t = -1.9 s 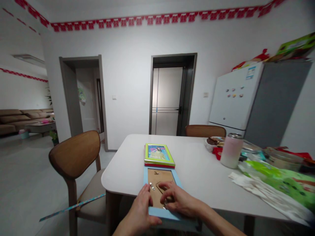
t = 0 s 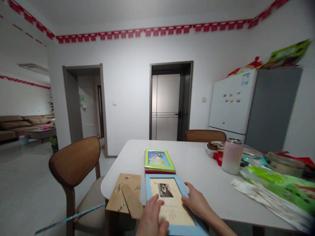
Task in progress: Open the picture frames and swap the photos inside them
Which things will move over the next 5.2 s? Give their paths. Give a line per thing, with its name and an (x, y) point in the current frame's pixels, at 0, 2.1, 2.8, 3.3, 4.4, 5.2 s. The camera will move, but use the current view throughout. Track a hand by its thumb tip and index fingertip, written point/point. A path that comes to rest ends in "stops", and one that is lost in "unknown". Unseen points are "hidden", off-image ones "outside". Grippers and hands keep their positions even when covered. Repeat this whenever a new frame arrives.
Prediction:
brown frame backing board: (126, 194) (126, 194) (126, 194) (126, 194) (143, 190) (167, 198)
cream printed photo sheet: (170, 199) (142, 179) (170, 197) (167, 197) (168, 187) hidden
left hand: (163, 225)/(163, 202) (133, 182)/(135, 178) outside/(163, 208) outside/(166, 221) (137, 204)/(139, 197) outside/(165, 211)
right hand: (186, 195)/(184, 182) (172, 190)/(169, 185) (178, 189)/(171, 181) (174, 188)/(176, 188) (154, 202)/(148, 195) (180, 193)/(176, 193)

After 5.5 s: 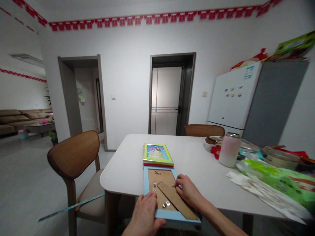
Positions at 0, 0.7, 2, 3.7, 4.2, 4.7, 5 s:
light blue picture frame: (166, 191) (166, 191) (166, 191) (213, 177) (202, 176) stops
lime green picture frame: (157, 153) (157, 153) (157, 153) (157, 153) (157, 153) (155, 155) (153, 165)
left hand: (164, 223)/(160, 198) (162, 224)/(158, 197) (162, 226)/(158, 201) (197, 192)/(192, 176) (180, 184)/(175, 172) (152, 166)/(152, 166) (152, 172)/(150, 167)
right hand: (177, 185)/(175, 188) (152, 186)/(153, 193) (157, 168)/(159, 171) (227, 177)/(220, 171) (207, 170)/(204, 166) (158, 168)/(156, 165) (156, 180)/(154, 169)

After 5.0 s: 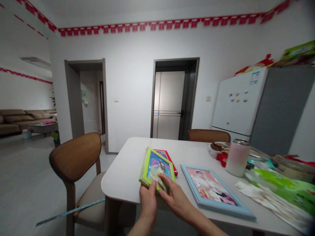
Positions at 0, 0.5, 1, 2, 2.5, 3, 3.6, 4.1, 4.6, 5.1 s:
lime green picture frame: (158, 172) (168, 204) (165, 205) (166, 201) (166, 201) (166, 201) (166, 201) (166, 201) (168, 200) (174, 203)
brown frame backing board: hidden (168, 203) (165, 203) (164, 198) (164, 198) (164, 198) (164, 197) (151, 190) (127, 191) (126, 191)
left hand: (156, 179)/(154, 174) (180, 228)/(187, 215) (187, 235)/(192, 221) outside/(159, 218) outside/(157, 225) outside/(157, 222) outside/(160, 214) unknown
right hand: (161, 189)/(159, 176) (183, 193)/(174, 187) (182, 200)/(176, 193) (169, 215)/(160, 211) (158, 202)/(155, 201) (156, 191)/(155, 190) (173, 209)/(168, 197) (160, 197)/(157, 189) (186, 203)/(183, 190) (193, 199)/(188, 184)

